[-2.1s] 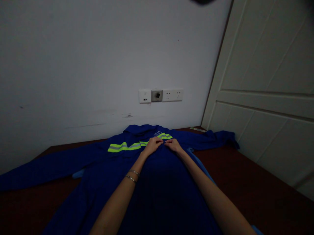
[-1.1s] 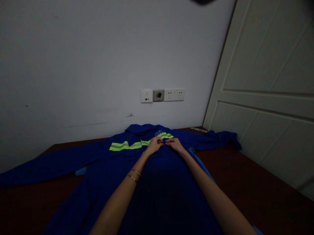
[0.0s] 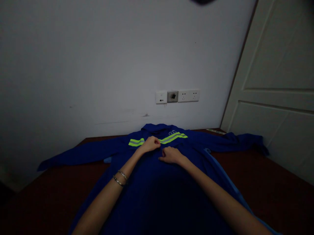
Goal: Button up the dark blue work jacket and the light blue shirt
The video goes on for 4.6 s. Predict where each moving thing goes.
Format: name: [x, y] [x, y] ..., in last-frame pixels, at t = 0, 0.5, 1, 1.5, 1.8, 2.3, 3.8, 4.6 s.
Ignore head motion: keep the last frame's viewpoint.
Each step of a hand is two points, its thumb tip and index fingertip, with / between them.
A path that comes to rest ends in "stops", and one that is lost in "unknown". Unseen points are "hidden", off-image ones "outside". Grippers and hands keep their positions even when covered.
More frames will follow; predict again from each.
dark blue work jacket with reflective stripes: [162, 163] [156, 166] [156, 169] [159, 170] [160, 170] [159, 169] [159, 172] [160, 175]
left hand: [159, 145]/[161, 146] [154, 163]/[155, 160] [155, 163]/[157, 161] [156, 165]/[156, 166] [158, 163]/[161, 162] [157, 160]/[160, 160] [158, 163]/[159, 158] [158, 164]/[160, 159]
right hand: [161, 158]/[164, 156] [159, 162]/[162, 158] [166, 161]/[165, 161] [170, 157]/[168, 155] [166, 154]/[163, 153] [165, 158]/[162, 158] [163, 160]/[161, 158] [165, 163]/[159, 162]

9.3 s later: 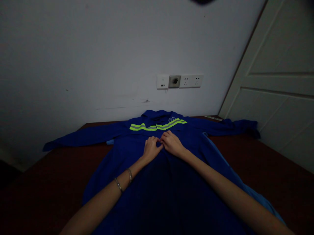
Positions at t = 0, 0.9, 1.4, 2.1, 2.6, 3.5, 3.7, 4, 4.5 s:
left hand: [162, 145]/[161, 143] [160, 142]/[160, 141] [161, 142]/[160, 141] [160, 143]/[161, 142] [158, 145]/[161, 142] [158, 173]/[159, 170] [158, 171]/[160, 170] [160, 166]/[163, 164] [160, 165]/[163, 165]
right hand: [162, 142]/[162, 143] [163, 141]/[162, 140] [163, 141]/[162, 141] [162, 144]/[160, 140] [162, 146]/[161, 142] [171, 167]/[174, 167] [173, 163]/[170, 166] [169, 154]/[167, 156] [167, 162]/[166, 158]

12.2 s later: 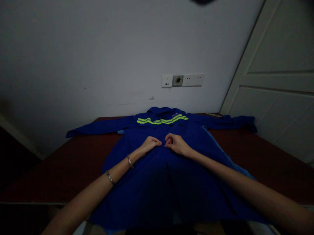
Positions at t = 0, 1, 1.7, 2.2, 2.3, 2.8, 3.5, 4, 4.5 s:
dark blue work jacket with reflective stripes: [163, 140] [164, 148] [165, 148] [166, 149] stops
left hand: [161, 144]/[162, 145] [160, 178]/[162, 177] [161, 155]/[163, 156] [163, 167]/[166, 166] [163, 168]/[166, 167] [158, 160]/[161, 159] [163, 161]/[166, 160] [166, 165]/[170, 164] [167, 165]/[171, 164]
right hand: [167, 146]/[165, 142] [176, 170]/[175, 173] [175, 154]/[172, 153] [174, 167]/[172, 163] [174, 165]/[172, 161] [175, 165]/[175, 160] [178, 163]/[170, 154] [178, 167]/[171, 159] [178, 168]/[171, 165]

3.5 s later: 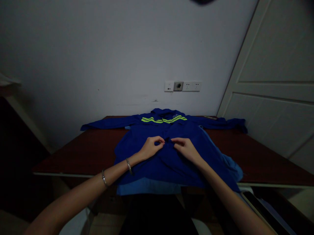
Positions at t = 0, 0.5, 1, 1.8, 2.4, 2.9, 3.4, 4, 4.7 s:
left hand: [163, 144]/[166, 144] [165, 147]/[169, 147] [167, 148]/[170, 148] [168, 147]/[164, 144] [166, 147]/[163, 143] [167, 146]/[163, 140] [165, 144]/[161, 139] [165, 145]/[163, 141] [166, 144]/[163, 139]
right hand: [175, 146]/[169, 141] [175, 150]/[170, 145] [175, 149]/[170, 148] [172, 148]/[168, 148] [172, 148]/[167, 147] [173, 148]/[167, 146] [172, 145]/[171, 150] [169, 148]/[169, 150] [168, 147]/[170, 150]

